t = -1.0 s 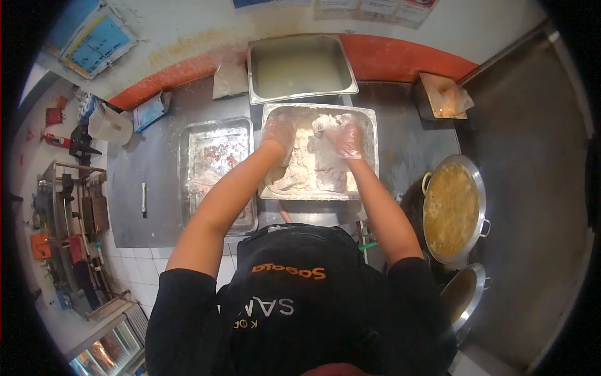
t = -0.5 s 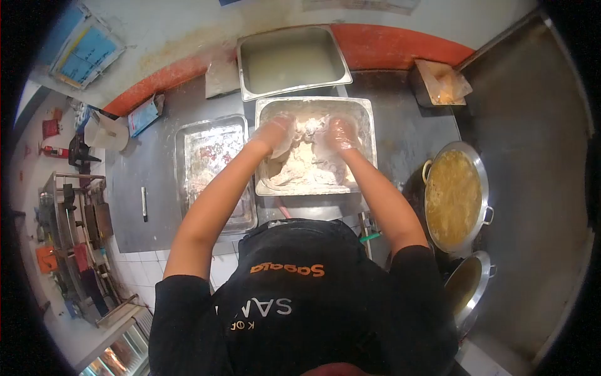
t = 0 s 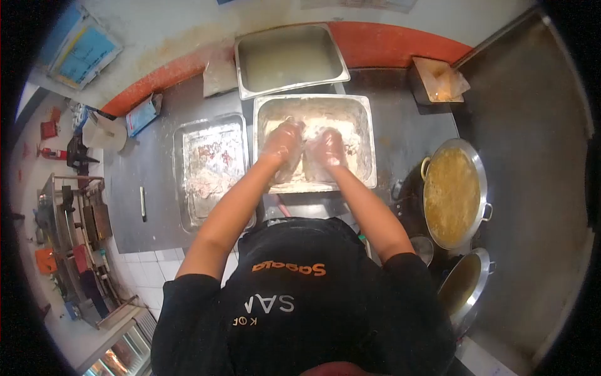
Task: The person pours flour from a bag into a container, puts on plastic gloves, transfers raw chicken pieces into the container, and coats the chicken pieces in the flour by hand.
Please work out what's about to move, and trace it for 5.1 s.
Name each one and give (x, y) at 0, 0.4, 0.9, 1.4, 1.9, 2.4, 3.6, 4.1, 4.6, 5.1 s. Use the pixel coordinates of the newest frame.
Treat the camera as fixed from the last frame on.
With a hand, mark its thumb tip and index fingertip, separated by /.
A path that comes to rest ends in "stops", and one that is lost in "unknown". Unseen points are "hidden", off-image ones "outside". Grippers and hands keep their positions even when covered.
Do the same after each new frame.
flour-coated chicken piece: (295, 130) (287, 126) (279, 128) (290, 120) (299, 129) (297, 128) (300, 130) (301, 124) (296, 118) (287, 121)
flour-coated chicken piece: (316, 135) (328, 128) (330, 133) (334, 127) (342, 144) (344, 143) (346, 147) (346, 145) (347, 135) (339, 127)
left hand: (296, 132)/(297, 126) (291, 127)/(291, 126) (280, 131)/(278, 128) (282, 116)/(280, 118) (290, 126)/(289, 127) (299, 126)/(297, 120) (292, 116)/(292, 122) (311, 128)/(302, 121) (304, 123)/(298, 114) (301, 125)/(296, 122)
right hand: (315, 136)/(325, 138) (322, 132)/(331, 136) (321, 125)/(334, 130) (339, 129)/(346, 135) (349, 144)/(353, 148) (351, 145)/(354, 148) (350, 148)/(354, 149) (344, 143)/(352, 139) (344, 134)/(353, 135) (330, 130)/(339, 133)

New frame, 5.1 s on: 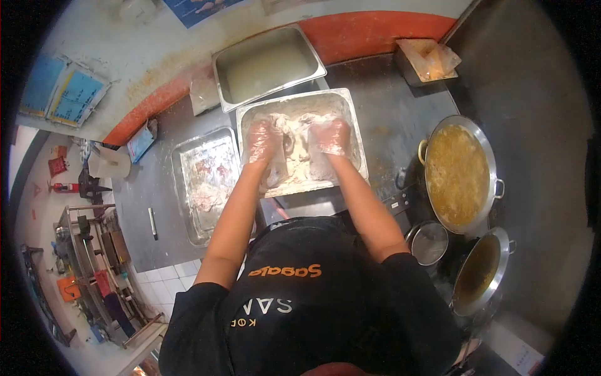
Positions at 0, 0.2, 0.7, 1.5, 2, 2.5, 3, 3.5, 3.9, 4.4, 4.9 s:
flour-coated chicken piece: (271, 126) (278, 126) (273, 126) (213, 183) stops
flour-coated chicken piece: (317, 123) (305, 128) (299, 126) (218, 199) stops
flour-coated chicken piece: hidden hidden hidden hidden (268, 144) (266, 142) (252, 139) (249, 138) (252, 138) (249, 135) (276, 130)
flour-coated chicken piece: hidden hidden hidden hidden (308, 131) (318, 128) (322, 127) (299, 118) (294, 116) (308, 116) (299, 124)
left hand: (282, 128)/(278, 126) (281, 130)/(278, 127) (269, 135)/(268, 125) (199, 206)/(191, 198) (276, 143)/(274, 141) (270, 142)/(270, 142) (259, 142)/(257, 139) (256, 148)/(254, 140) (257, 146)/(256, 139) (260, 143)/(255, 134) (279, 136)/(277, 134)
right hand: (310, 128)/(320, 130) (302, 127)/(313, 129) (293, 126)/(302, 129) (243, 162)/(245, 158) (304, 127)/(310, 122) (315, 130)/(316, 125) (313, 136)/(321, 130) (299, 130)/(302, 123) (287, 123)/(294, 120) (302, 122)/(309, 121) (292, 124)/(300, 128)

